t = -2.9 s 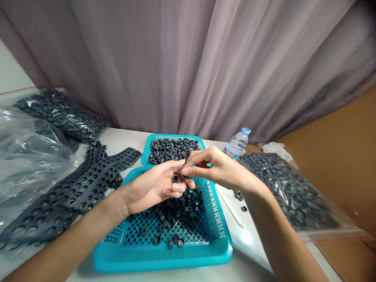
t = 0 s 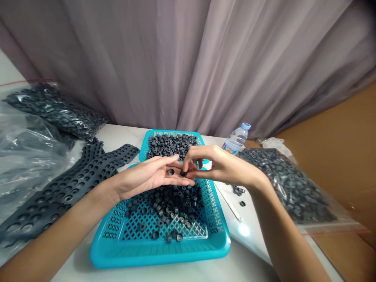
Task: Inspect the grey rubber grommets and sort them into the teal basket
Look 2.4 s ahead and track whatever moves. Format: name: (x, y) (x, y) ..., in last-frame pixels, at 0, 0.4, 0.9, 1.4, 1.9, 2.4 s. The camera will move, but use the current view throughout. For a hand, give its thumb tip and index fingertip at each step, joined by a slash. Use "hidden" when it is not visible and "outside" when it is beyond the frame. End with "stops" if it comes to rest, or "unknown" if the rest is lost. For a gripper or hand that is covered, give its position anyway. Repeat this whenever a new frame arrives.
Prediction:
grey rubber grommet: (171, 172) (171, 172) (170, 167) (169, 163) stops
grey rubber grommet: (183, 173) (182, 173) (186, 157) stops
left hand: (179, 155)/(194, 168) (181, 158)/(193, 170) (178, 162)/(191, 166) (176, 158)/(190, 167) (176, 157)/(192, 169) (175, 154)/(190, 175)
right hand: (190, 177)/(187, 174) (188, 176)/(185, 177) (189, 157)/(190, 158) (191, 159)/(189, 159) (189, 158)/(188, 159) (190, 160)/(191, 162)

